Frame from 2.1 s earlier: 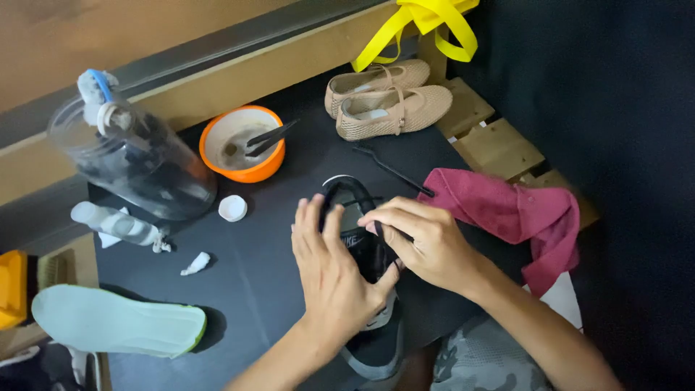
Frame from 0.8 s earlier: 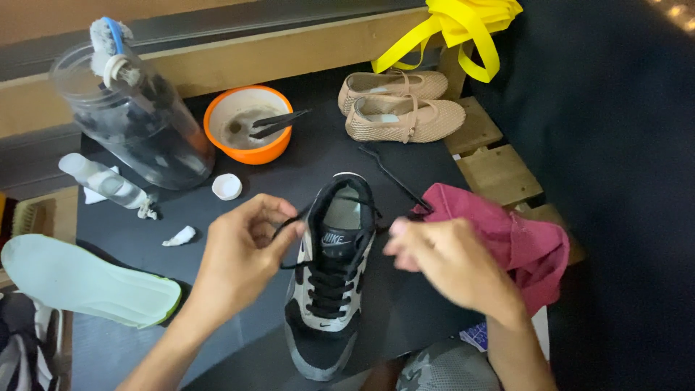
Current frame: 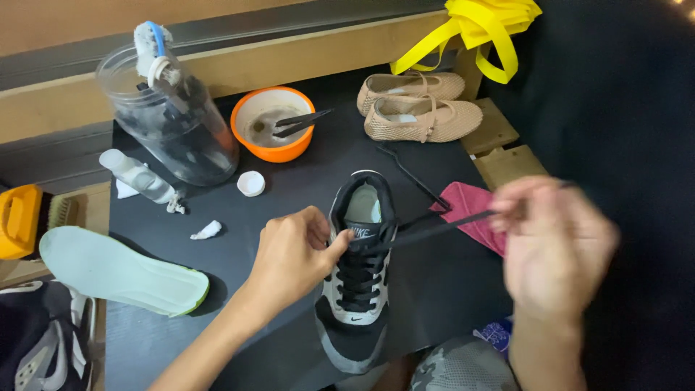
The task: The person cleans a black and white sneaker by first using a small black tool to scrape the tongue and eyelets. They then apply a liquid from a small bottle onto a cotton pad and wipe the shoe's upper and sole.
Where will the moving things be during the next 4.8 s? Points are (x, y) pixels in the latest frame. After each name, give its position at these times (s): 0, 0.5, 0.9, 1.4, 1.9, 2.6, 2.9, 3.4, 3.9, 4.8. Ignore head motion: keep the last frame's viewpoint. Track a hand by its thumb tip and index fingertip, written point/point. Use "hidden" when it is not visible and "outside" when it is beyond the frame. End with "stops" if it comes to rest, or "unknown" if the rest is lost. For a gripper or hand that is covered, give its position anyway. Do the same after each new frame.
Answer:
black and white sneaker: (357, 272) (355, 273) (354, 277) (353, 279) (354, 277) (371, 281) (367, 280) (358, 268) (358, 269) (345, 261)
black shoelace: (434, 230) (478, 232) (342, 249) (346, 249) (348, 249) (379, 255) (377, 255) (364, 249) (354, 244) (349, 237)
left hand: (349, 235)/(323, 245) (332, 232)/(327, 245) (334, 232)/(333, 242) (331, 235)/(333, 245) (336, 252)/(335, 246) (359, 263)/(366, 244) (370, 275)/(365, 246) (358, 254)/(364, 227) (357, 252)/(361, 231) (331, 234)/(339, 228)
right hand: (548, 192)/(518, 198) (694, 184)/(675, 160) (353, 242)/(348, 246) (351, 244)/(354, 253) (356, 241)/(360, 249) (381, 247)/(374, 253) (377, 249)/(375, 253) (367, 246)/(366, 242) (367, 241)/(367, 242) (398, 207)/(387, 203)

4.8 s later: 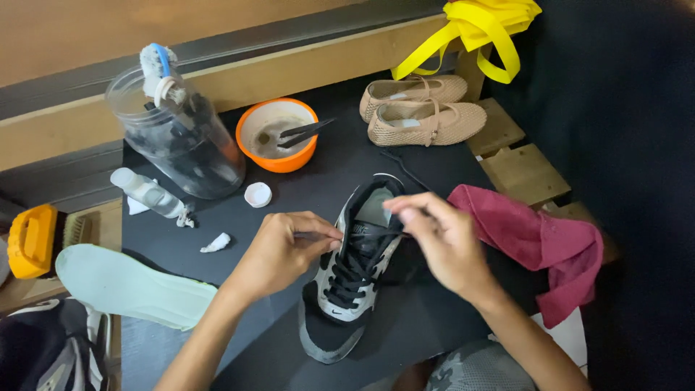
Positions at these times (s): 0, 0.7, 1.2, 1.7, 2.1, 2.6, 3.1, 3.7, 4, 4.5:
black shoelace: (353, 244) (348, 257) (348, 260) (348, 264) (347, 261) (369, 251) (422, 229) (475, 242) (483, 247) (487, 250)
left hand: (334, 242)/(343, 236) (332, 245)/(340, 238) (329, 245)/(332, 241) (325, 241)/(325, 230) (341, 249)/(338, 242) (342, 253)/(335, 249) (338, 245)/(331, 249) (331, 253)/(331, 252) (342, 251)/(334, 241) (332, 248)/(327, 225)
right hand: (400, 213)/(389, 208) (403, 214)/(388, 216) (417, 221)/(386, 225) (410, 225)/(386, 224) (388, 237)/(380, 232) (384, 235)/(384, 242) (463, 219)/(446, 220) (649, 202)/(635, 192) outside/(680, 236) outside/(673, 247)

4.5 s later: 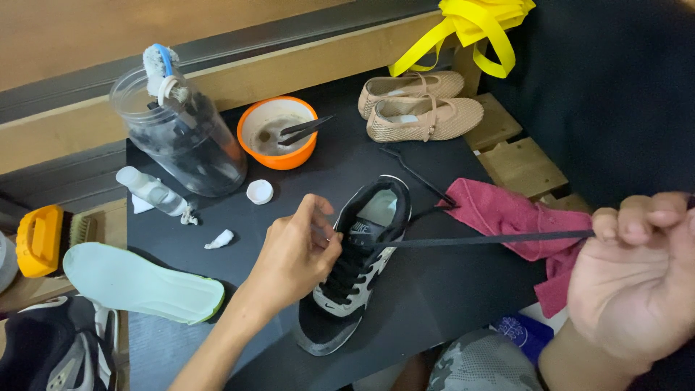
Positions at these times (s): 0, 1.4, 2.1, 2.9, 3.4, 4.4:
black and white sneaker: (352, 267) (343, 266) (333, 273) (346, 266) (350, 266) (377, 273)
black shoelace: (486, 239) (284, 130) (265, 202) (315, 240) (323, 241) (367, 252)
left hand: (336, 240)/(331, 218) (322, 241)/(346, 230) (235, 213)/(253, 224) (318, 233)/(310, 234) (327, 234)/(323, 255) (356, 249)/(369, 232)
right hand: (688, 221)/(665, 228) outside (299, 145)/(295, 122) (342, 233)/(334, 228) (349, 231)/(345, 226) (391, 248)/(387, 249)

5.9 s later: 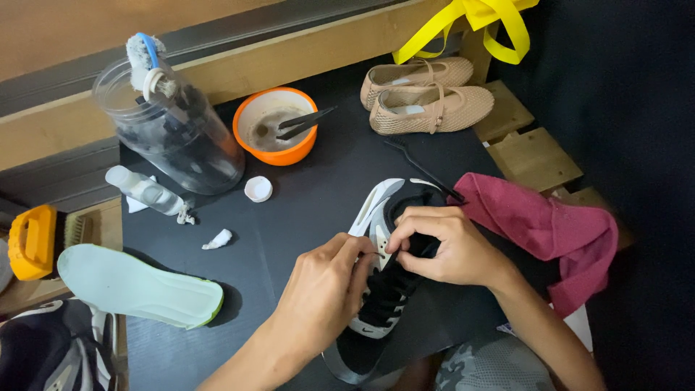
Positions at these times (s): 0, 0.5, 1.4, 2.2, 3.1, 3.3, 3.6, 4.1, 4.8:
black and white sneaker: (386, 280) (388, 281) (383, 280) (380, 277) (375, 273) (372, 275) (369, 274) (359, 275) (360, 277)
black shoelace: (374, 255) (384, 260) (372, 254) (377, 244) (375, 252) (376, 247) (378, 242) (484, 211) (360, 254)
left hand: (369, 258)/(370, 253) (384, 267)/(387, 265) (369, 256)/(373, 253) (371, 248)/(377, 250) (368, 247)/(373, 247) (367, 244)/(376, 241) (372, 242)/(380, 236) (350, 239)/(358, 237) (352, 254)/(346, 261)
right hand: (396, 252)/(390, 252) (396, 251)/(390, 250) (393, 247)/(389, 248) (387, 247)/(385, 244) (376, 268)/(391, 238) (382, 256)/(384, 235) (379, 247)/(395, 240) (645, 184)/(653, 172) (361, 235)/(358, 223)

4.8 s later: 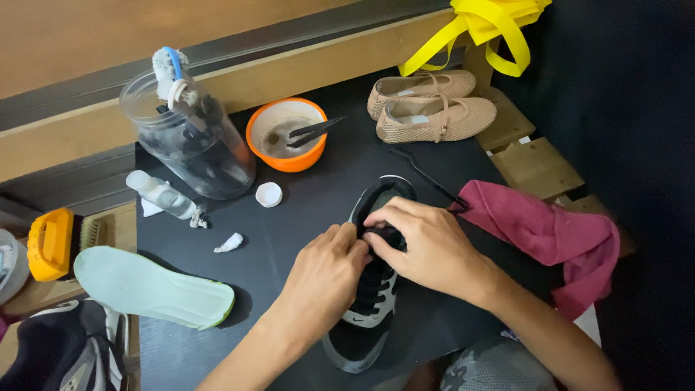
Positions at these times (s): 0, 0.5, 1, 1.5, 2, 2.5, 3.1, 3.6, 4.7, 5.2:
black and white sneaker: (369, 278) (371, 274) (376, 277) (376, 274) (366, 279) (336, 284) (322, 286) (311, 286) (325, 277) (332, 256)
black shoelace: (369, 255) (370, 258) (377, 242) (384, 233) (392, 226) (381, 219) (355, 223) (358, 216) (331, 209) (332, 212)
left hand: (361, 256)/(356, 263) (360, 256)/(353, 254) (370, 233)/(371, 241) (381, 222)/(377, 240) (370, 221)/(363, 239) (356, 231)/(350, 234) (346, 222)/(339, 226) (345, 226)/(345, 216) (323, 206)/(337, 221) (330, 201)/(336, 187)
right hand: (371, 237)/(368, 225) (381, 239)/(389, 243) (382, 241)/(385, 241) (394, 220)/(420, 243) (404, 214)/(411, 225) (387, 196)/(401, 223) (360, 228)/(356, 207) (364, 222)/(361, 219) (341, 211)/(320, 202) (338, 230)/(362, 249)

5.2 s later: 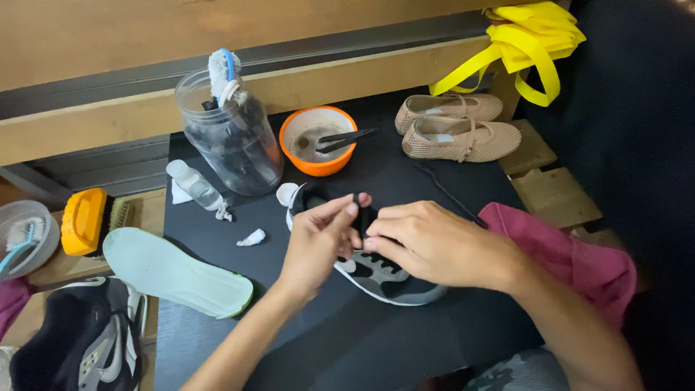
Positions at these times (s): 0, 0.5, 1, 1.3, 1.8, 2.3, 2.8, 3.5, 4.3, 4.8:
black and white sneaker: (369, 258) (368, 279) (368, 279) (368, 279) (368, 279) (368, 279) (368, 279) (368, 279) (368, 279) (398, 285)
black shoelace: (359, 217) (383, 216) (365, 217) (371, 220) (376, 222) (374, 218) (365, 216) (364, 213) (374, 207) (383, 213)
left hand: (359, 207)/(365, 194) (374, 226)/(386, 233) (362, 215)/(371, 223) (370, 226)/(377, 229) (372, 226)/(371, 220) (365, 224)/(374, 211) (356, 210)/(367, 221) (355, 211)/(365, 221) (357, 213)/(369, 204) (389, 239)/(380, 251)
right hand: (369, 235)/(390, 256) (398, 205)/(402, 218) (369, 230)/(366, 223) (378, 233)/(378, 231) (378, 220)/(384, 225) (381, 217)/(385, 219) (372, 212)/(370, 210) (371, 212)/(369, 215) (377, 200)/(374, 207) (386, 188)/(381, 192)

